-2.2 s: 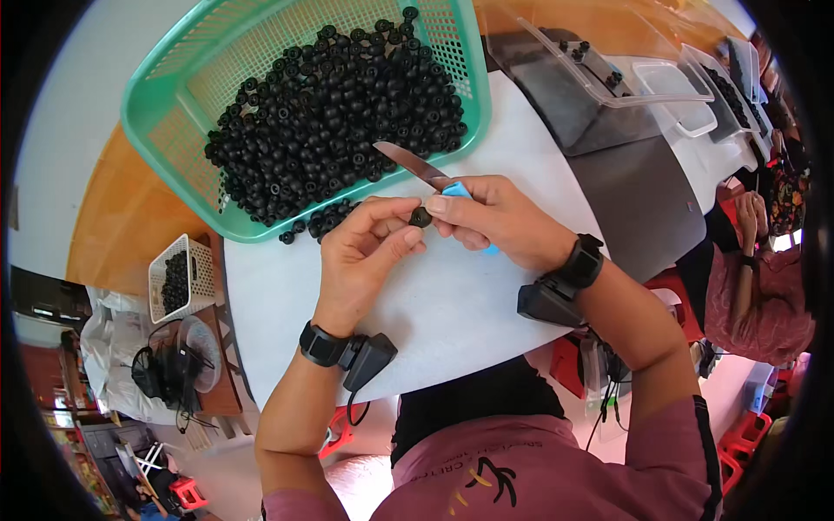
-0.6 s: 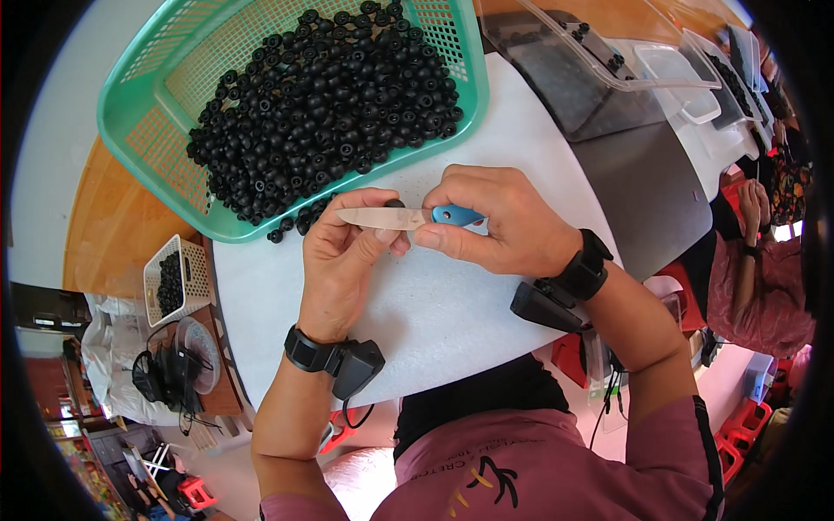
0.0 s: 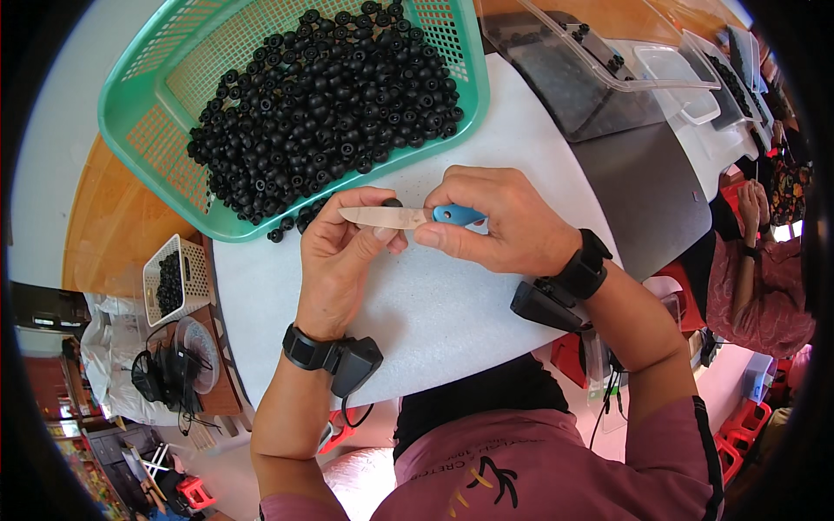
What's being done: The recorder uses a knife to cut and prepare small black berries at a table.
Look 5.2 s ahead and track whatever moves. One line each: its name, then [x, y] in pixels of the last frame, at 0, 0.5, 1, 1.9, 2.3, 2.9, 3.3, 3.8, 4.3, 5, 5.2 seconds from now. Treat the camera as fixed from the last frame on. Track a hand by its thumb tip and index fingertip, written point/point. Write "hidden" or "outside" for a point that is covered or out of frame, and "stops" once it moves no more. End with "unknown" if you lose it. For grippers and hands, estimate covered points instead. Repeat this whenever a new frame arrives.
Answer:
knife with blue handle: [429, 215] [429, 216] [430, 218] [442, 192] [437, 197] [437, 195] [428, 217] [439, 186] [430, 198] [487, 135] [481, 132]
small black berry: [391, 206] [389, 207] [392, 208] [403, 215] [412, 220] [407, 213] [396, 208] [398, 226] [414, 221] [503, 79] hidden
left hand: [386, 224]/[387, 194] [384, 224]/[386, 193] [387, 226]/[387, 197] [400, 231]/[404, 204] [408, 235]/[412, 207] [401, 229]/[407, 200] [389, 224]/[395, 197] [392, 240]/[397, 211] [416, 238]/[411, 215] [514, 103]/[499, 77] outside
right hand: [428, 240]/[440, 216] [429, 240]/[440, 216] [429, 241]/[440, 218] [432, 223]/[438, 214] [427, 226]/[432, 225] [430, 220]/[434, 220] [430, 241]/[435, 216] [432, 209]/[443, 193] [421, 241]/[423, 233] [467, 138]/[459, 159] [466, 141]/[463, 161]

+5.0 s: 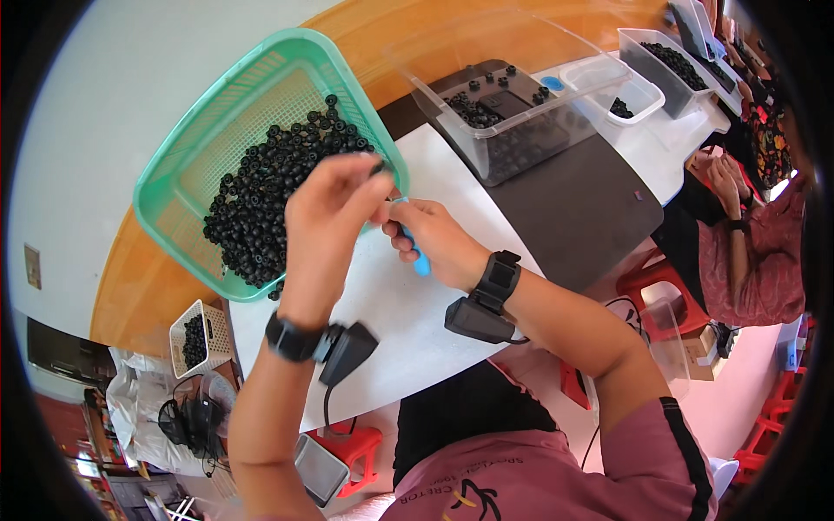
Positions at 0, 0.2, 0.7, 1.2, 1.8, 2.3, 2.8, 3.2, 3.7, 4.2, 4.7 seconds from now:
knife with blue handle: [400, 203] [394, 202] [386, 211] [385, 218] [370, 233] [374, 231] [372, 234] [366, 245] [363, 272] stops
small black berry: hidden hidden hidden [273, 298] [349, 261] [355, 266] [353, 267] [348, 267] [338, 267] stops
left hand: [381, 185]/[379, 165] [430, 73]/[429, 61] [270, 273]/[273, 269] [274, 306]/[268, 293] [349, 273]/[350, 252] [359, 279]/[358, 254] [355, 277]/[354, 260] [344, 276]/[347, 259] [330, 278]/[336, 259] stops
right hand: [384, 209]/[382, 226] [383, 211]/[385, 226] [377, 224]/[372, 237] [377, 232]/[375, 243] [357, 260]/[364, 261] [362, 260]/[367, 259] [362, 261]/[365, 264] [360, 263]/[365, 261] [365, 288]/[366, 270] stops

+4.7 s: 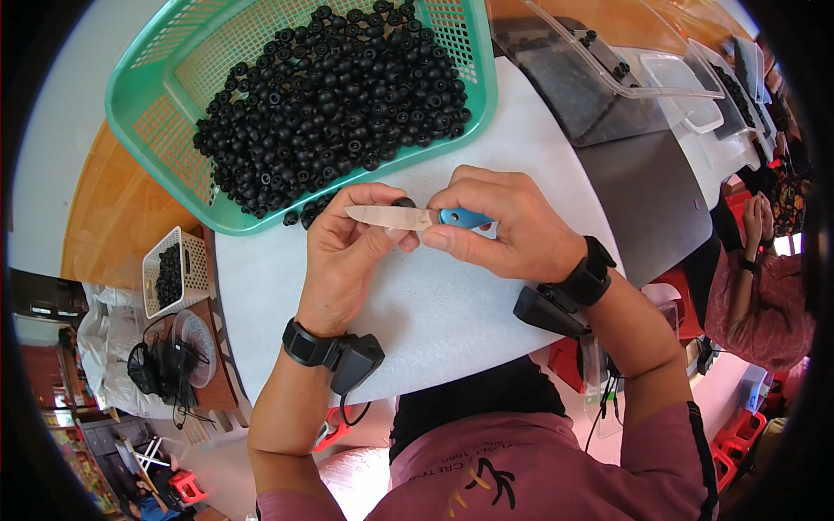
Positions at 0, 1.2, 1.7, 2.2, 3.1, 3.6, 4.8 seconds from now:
knife with blue handle: [437, 216] [447, 191] [435, 216] [436, 214] [439, 209] [435, 214] [448, 194]
small black berry: [404, 204] [419, 214] [401, 201] [402, 200] [406, 202] [408, 202] [420, 216]
left hand: [394, 221]/[397, 192] [417, 228]/[415, 201] [390, 215]/[395, 189] [391, 217]/[396, 190] [395, 216]/[403, 190] [398, 218]/[406, 192] [417, 228]/[417, 200]
right hand: [437, 240]/[438, 216] [435, 219]/[440, 215] [438, 239]/[441, 219] [436, 239]/[443, 217] [438, 234]/[445, 217] [436, 238]/[440, 219] [435, 224]/[441, 218]

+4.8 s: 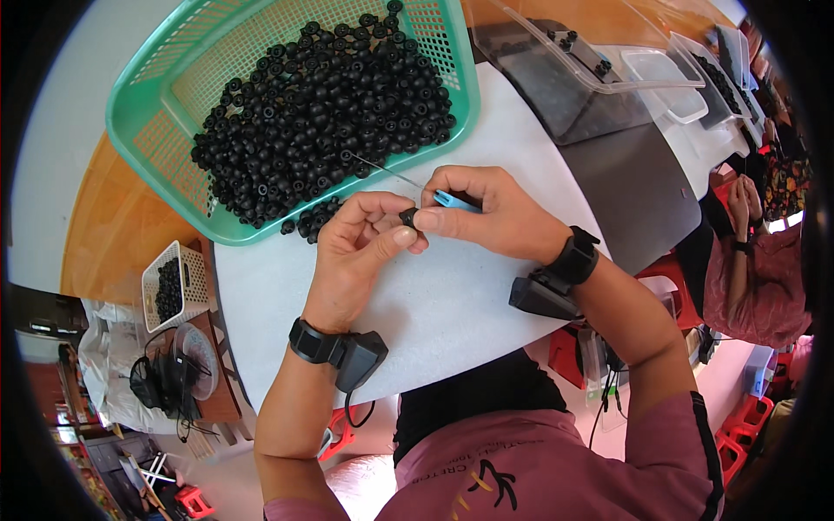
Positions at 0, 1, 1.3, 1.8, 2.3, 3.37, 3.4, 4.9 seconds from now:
knife with blue handle: [435, 195] [428, 207] [423, 214] [424, 214] [442, 174] [427, 195] [427, 193] [440, 158]
small black berry: [410, 218] [397, 206] [393, 202] [393, 202] [393, 215] hidden hidden hidden
left hand: [407, 229]/[406, 203] [387, 215]/[396, 198] [381, 215]/[390, 194] [382, 217]/[387, 192] [381, 226]/[391, 206] [408, 235]/[409, 216] [408, 236]/[409, 216] [288, 246]/[283, 226]
right hand: [424, 224]/[430, 219] [430, 230]/[435, 213] [427, 235]/[430, 215] [427, 235]/[430, 212] [437, 194]/[448, 179] [417, 219]/[422, 213] [416, 219]/[419, 214] [433, 173]/[424, 187]

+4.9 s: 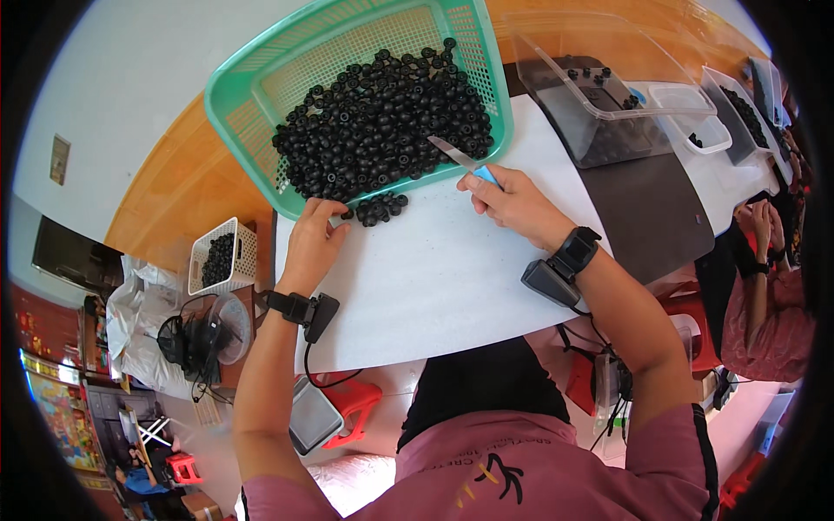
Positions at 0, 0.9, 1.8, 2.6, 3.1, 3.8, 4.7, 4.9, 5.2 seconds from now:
knife with blue handle: [477, 169] [469, 179] [480, 168] [479, 169] [476, 173] [462, 208] [489, 169] [473, 185] [470, 188]
small black berry: [347, 214] [433, 211] [450, 200] [452, 203] [452, 205] [441, 200] [437, 207] [446, 202] [448, 204]
left hand: [344, 228]/[343, 210] [427, 220]/[431, 202] [453, 215]/[453, 190] [450, 217]/[450, 199] [449, 218]/[451, 201] [437, 213]/[439, 196] [435, 215]/[440, 198] [445, 213]/[447, 195] [447, 216]/[449, 197]
right hand: [469, 180]/[463, 192] [456, 204]/[455, 203] [465, 191]/[465, 198] [462, 198]/[462, 197] [463, 199]/[461, 200] [464, 226]/[465, 209] [479, 184]/[489, 178] [462, 200]/[468, 199] [459, 206]/[463, 207]

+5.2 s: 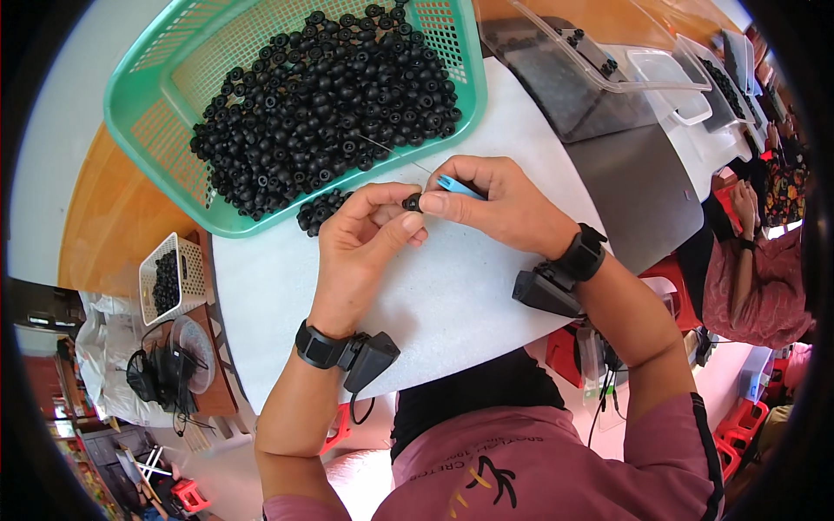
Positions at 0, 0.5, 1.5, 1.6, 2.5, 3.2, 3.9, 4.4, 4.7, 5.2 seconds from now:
knife with blue handle: [439, 178] [436, 186] [428, 209] [429, 207] [434, 180] [454, 140] [452, 144] [453, 147] [445, 158] [459, 152]
small black berry: [413, 202] [412, 202] [398, 199] [396, 198] [409, 206] hidden hidden hidden hidden hidden
small black berry: hidden hidden hidden hidden hidden hidden [313, 226] [318, 237] [328, 245] [419, 192]
left hand: [414, 218]/[413, 193] [408, 216]/[413, 190] [390, 214]/[395, 190] [391, 215]/[396, 191] [409, 221]/[408, 195] outside [311, 240]/[304, 230] [320, 251]/[311, 238] [330, 259]/[325, 239] [425, 212]/[420, 181]
right hand: [429, 205]/[431, 204] [429, 210]/[431, 208] [435, 228]/[438, 212] [433, 229]/[440, 211] [424, 207]/[422, 211] [442, 146]/[430, 180] [441, 153]/[432, 182] [441, 155]/[431, 183] [429, 174]/[429, 194] [441, 184]/[437, 194]

